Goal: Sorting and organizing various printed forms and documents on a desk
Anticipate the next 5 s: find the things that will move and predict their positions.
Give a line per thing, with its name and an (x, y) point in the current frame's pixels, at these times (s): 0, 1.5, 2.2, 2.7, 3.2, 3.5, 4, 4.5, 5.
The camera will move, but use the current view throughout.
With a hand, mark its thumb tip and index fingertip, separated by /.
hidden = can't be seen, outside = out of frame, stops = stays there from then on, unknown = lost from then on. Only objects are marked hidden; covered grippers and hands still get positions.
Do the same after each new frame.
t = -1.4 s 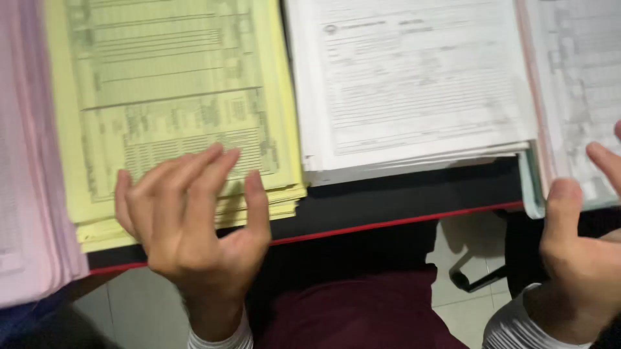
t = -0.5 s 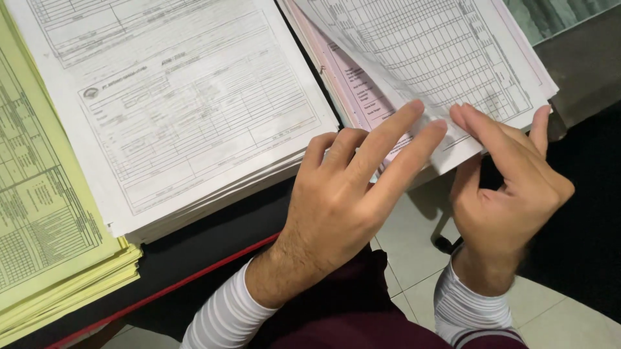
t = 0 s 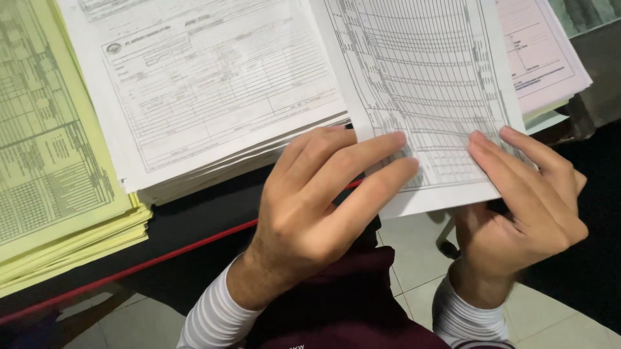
white form with grid table: (425, 87) (207, 34) (205, 37) (192, 23) (181, 7) outside (174, 21) stops
left hand: (389, 165)/(403, 163) (177, 168)/(151, 156) (175, 166)/(151, 152) (191, 168)/(165, 150) (193, 170)/(174, 148) (197, 173)/(176, 152) (201, 170)/(171, 152) (204, 169)/(168, 152) (211, 170)/(171, 150)
right hand: (455, 154)/(469, 144) (283, 140)/(281, 93) (265, 150)/(266, 107) (241, 154)/(242, 129) (224, 136)/(223, 112) (218, 135)/(219, 113) (224, 139)/(224, 120) (226, 131)/(224, 117) (240, 140)/(240, 126)

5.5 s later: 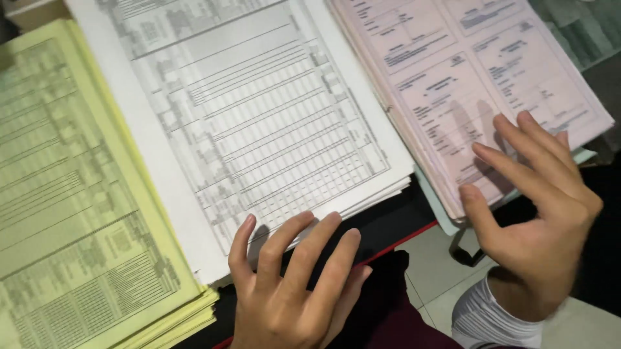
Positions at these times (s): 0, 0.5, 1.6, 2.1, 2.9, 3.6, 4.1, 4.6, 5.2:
pink four-panel form: (466, 63) (466, 63) (367, 98) (271, 128) (280, 125) (287, 121) (325, 60) (347, 25) (289, 74)
yellow-green lined form: hidden hidden hidden (321, 252) (301, 206) (298, 201) (126, 252) (7, 297) (10, 286)
left hand: (366, 256)/(355, 237) (413, 246)/(403, 227) (404, 296)/(408, 274) outside (180, 325)/(193, 309) (201, 298)/(114, 286) (157, 337)/(68, 318) (128, 343)/(120, 332) (136, 312)/(126, 297)
right hand: (464, 177)/(477, 146) (455, 190)/(474, 148) (454, 243)/(424, 244) (383, 256)/(351, 253) (392, 201)/(394, 200) (364, 216)/(354, 227) unknown

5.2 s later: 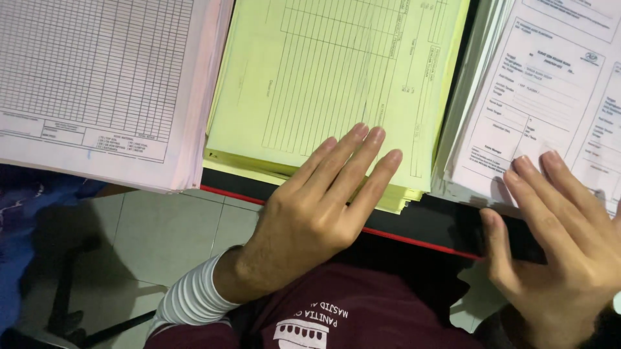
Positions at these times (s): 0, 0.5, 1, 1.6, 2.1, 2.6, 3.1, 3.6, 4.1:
pink four-panel form: (553, 82) (549, 91) (456, 86) (208, 99) (40, 77) (37, 58) (46, 54) (35, 55) (49, 55)
yellow-green lined form: (335, 73) (337, 64) (338, 56) stops
left hand: (372, 171)/(396, 155) (363, 187)/(385, 142) (377, 191)/(375, 196) (183, 189)/(179, 207) outside outside outside (92, 187)/(105, 121) (131, 155)/(109, 130)
right hand: (495, 199)/(512, 177) (556, 213)/(527, 214) (467, 217)/(450, 212) (331, 186)/(313, 179) (117, 170)/(122, 135) (170, 131)/(123, 103) (136, 183)/(121, 120) (134, 190)/(120, 120) (230, 224)/(220, 183)

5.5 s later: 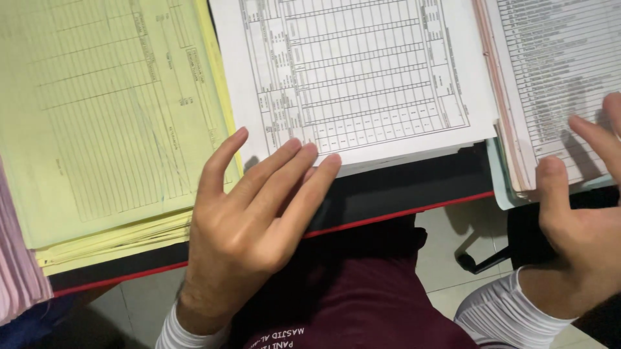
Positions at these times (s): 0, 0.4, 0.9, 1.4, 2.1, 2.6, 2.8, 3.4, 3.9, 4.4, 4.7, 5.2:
white checklist form: (563, 73) (592, 82) (611, 86) (476, 94) (368, 85) (349, 62) (344, 59) (339, 60) (344, 59) (343, 62) (361, 26) (361, 26)
left hand: (321, 166)/(333, 164) (321, 174)/(334, 168) (316, 169)/(332, 168) (456, 269)/(495, 243) (274, 239)/(301, 214) (305, 193)/(276, 170) (300, 183)/(264, 151) (284, 174)/(259, 154) (284, 171)/(264, 153) (309, 183)/(299, 159) (311, 186)/(302, 161) (322, 187)/(306, 169)
right hand: (551, 156)/(573, 124) (546, 154)/(568, 119) outside (507, 228)/(517, 184) (454, 195)/(429, 162) (450, 150)/(408, 116) (447, 137)/(400, 108) (436, 143)/(397, 115) (381, 155)/(375, 131) (373, 158)/(376, 126) (515, 168)/(542, 127) (540, 159)/(569, 124)

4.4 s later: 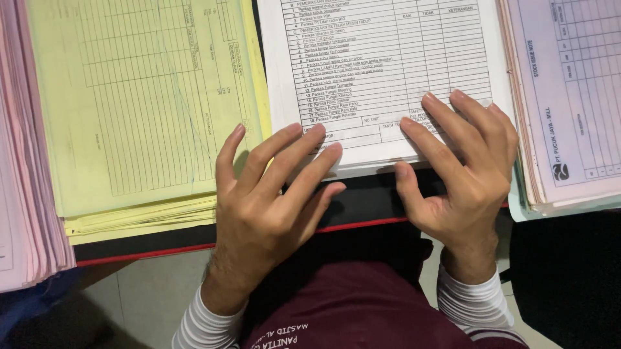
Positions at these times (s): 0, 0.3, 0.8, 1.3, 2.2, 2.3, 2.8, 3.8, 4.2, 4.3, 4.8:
white checklist form: (383, 63) (404, 31) stops
pink stock issue note: (571, 87) (571, 87) (571, 87) (571, 87) (571, 87) (571, 87) (575, 86) (589, 101) (480, 102) (437, 111) (267, 95)
left hand: (340, 175)/(335, 151) (341, 179)/(337, 154) (350, 181)/(338, 162) (415, 178)/(381, 146) (572, 157)/(576, 145) (567, 138)/(580, 143) outside/(612, 174) outside (465, 192)/(462, 192) (367, 186)/(394, 193) (117, 246)/(153, 230)
right hand: (402, 156)/(406, 126) (537, 173)/(563, 136) (557, 170)/(586, 137) (543, 177)/(579, 141) (616, 173)/(612, 133) outside outside outside (577, 183)/(577, 188) (528, 189)/(529, 190) (344, 176)/(318, 189)

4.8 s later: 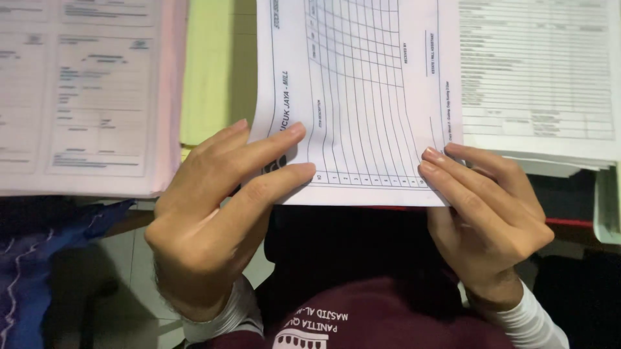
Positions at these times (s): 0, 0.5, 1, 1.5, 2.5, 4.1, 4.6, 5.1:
pink stock issue note: (357, 82) (91, 101) (40, 92) (54, 100) (68, 93) (63, 67) stops
left hand: (284, 170)/(305, 166) outside outside outside (72, 211)/(71, 149) (74, 206)/(74, 156) (99, 127)/(22, 65) (157, 132)/(26, 49)
right hand: (448, 162)/(425, 169) (194, 163)/(187, 167) (83, 171)/(69, 171) (96, 208)/(86, 171) (162, 238)/(112, 155) unknown

